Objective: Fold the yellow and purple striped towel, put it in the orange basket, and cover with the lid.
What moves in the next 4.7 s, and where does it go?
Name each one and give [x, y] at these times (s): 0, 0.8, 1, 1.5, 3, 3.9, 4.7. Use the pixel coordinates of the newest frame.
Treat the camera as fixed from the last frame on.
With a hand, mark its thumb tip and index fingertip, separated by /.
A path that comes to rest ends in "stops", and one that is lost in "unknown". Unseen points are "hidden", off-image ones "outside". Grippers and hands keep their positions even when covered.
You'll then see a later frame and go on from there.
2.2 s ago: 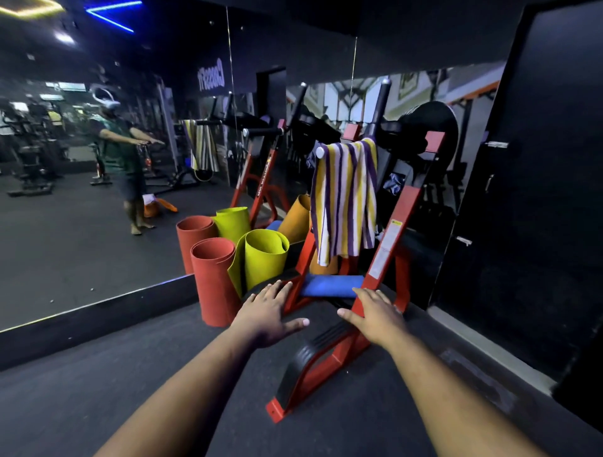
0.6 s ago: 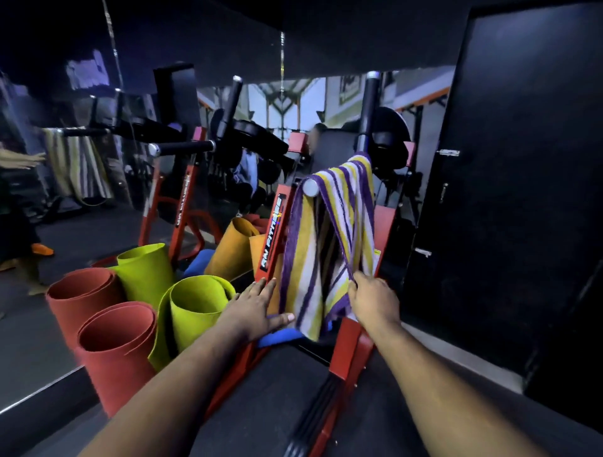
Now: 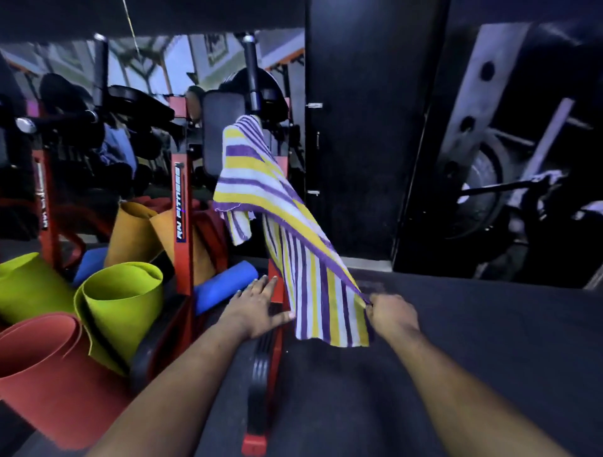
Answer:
yellow and purple striped towel: [292, 240] outside outside hidden hidden hidden hidden
left hand: [301, 315]/[275, 276] outside outside unknown
right hand: [376, 307]/[373, 305] outside outside unknown

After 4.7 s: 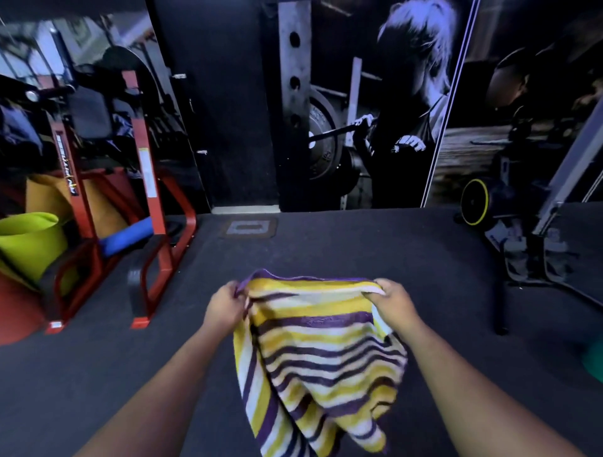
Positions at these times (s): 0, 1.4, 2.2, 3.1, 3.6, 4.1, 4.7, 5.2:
yellow and purple striped towel: [318, 358] [316, 343] [325, 345] [318, 348] [311, 345] [329, 342] [308, 321] [319, 324]
left hand: [246, 292]/[246, 296] [256, 249]/[268, 256] [285, 271]/[291, 276] [308, 278]/[317, 279] [299, 276]/[305, 277] [317, 281]/[326, 287] [266, 256]/[270, 255] [314, 297]/[306, 279]
right hand: [363, 295]/[371, 301] [375, 337]/[393, 345] [351, 298]/[345, 265] [328, 272]/[327, 277] [323, 289]/[326, 290] [322, 263]/[326, 273] [358, 318]/[383, 316] [383, 260]/[389, 258]

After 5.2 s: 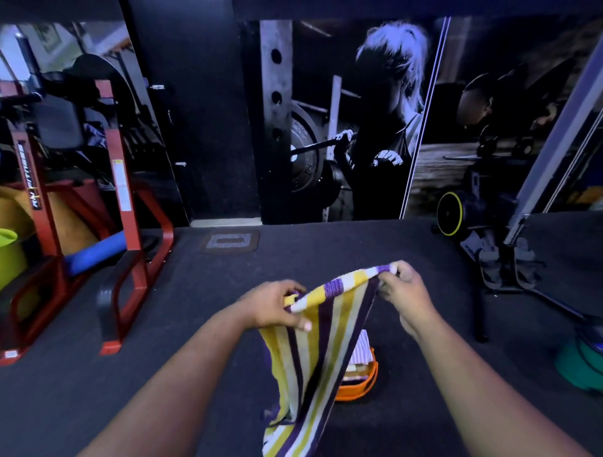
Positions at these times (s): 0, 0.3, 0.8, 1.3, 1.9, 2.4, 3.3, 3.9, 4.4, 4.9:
yellow and purple striped towel: [316, 349] [333, 311] [343, 355] [328, 330] [315, 352] [338, 356] [324, 341] [308, 360] [294, 338] [320, 338]
left hand: [311, 320]/[300, 301] [313, 251]/[318, 249] [333, 329]/[336, 333] [298, 283]/[308, 269] [270, 294]/[276, 294] [302, 276]/[310, 278] [320, 280]/[329, 285] [291, 264]/[302, 270] [293, 253]/[303, 258] [274, 256]/[274, 268]
right hand: [378, 279]/[384, 277] [346, 304]/[350, 273] [346, 268]/[339, 275] [371, 270]/[358, 272] [352, 276]/[354, 295] [354, 342]/[351, 328] [354, 319]/[373, 302] [343, 324]/[345, 341] [343, 307]/[339, 316] [357, 288]/[358, 273]

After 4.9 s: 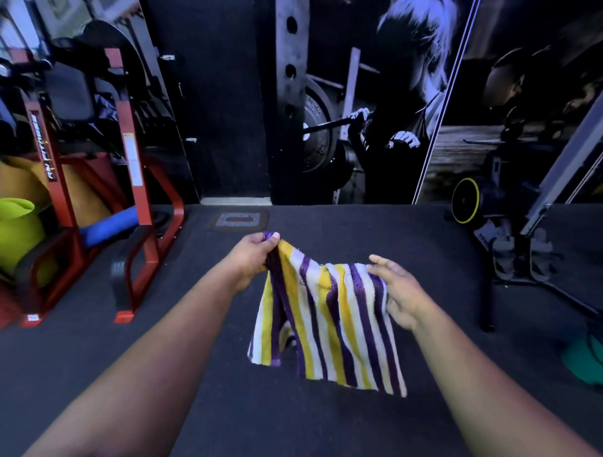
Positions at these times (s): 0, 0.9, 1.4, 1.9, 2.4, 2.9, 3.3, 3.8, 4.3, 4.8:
yellow and purple striped towel: [325, 320] [328, 322] [324, 316] [328, 247] [342, 324] [355, 338] [342, 327] [342, 281] [343, 328] [341, 323]
left hand: [282, 237]/[281, 248] [285, 244]/[280, 235] [292, 250]/[286, 245] [281, 144]/[298, 156] [298, 273]/[305, 279] [321, 322]/[295, 296] [325, 321]/[318, 303] [311, 280]/[315, 279] [320, 348]/[323, 342] [330, 326]/[325, 316]
right hand: [366, 273]/[367, 257] [380, 271]/[384, 257] [390, 276]/[392, 275] [359, 271]/[359, 256] [389, 280]/[387, 272] [396, 335]/[405, 298] [374, 323]/[372, 310] [369, 282]/[366, 275] [370, 332]/[365, 330] [358, 310]/[358, 305]

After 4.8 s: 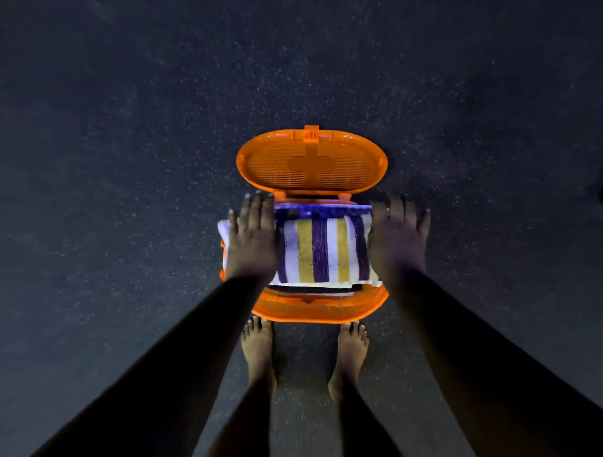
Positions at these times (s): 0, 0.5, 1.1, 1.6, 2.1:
yellow and purple striped towel: [318, 250] [315, 248] [314, 247] [293, 249] [293, 249]
left hand: [292, 247]/[281, 216] [314, 255]/[303, 216] [315, 248]/[302, 208] unknown
right hand: [369, 224]/[373, 206] [321, 248]/[338, 220] [322, 243]/[339, 216] unknown

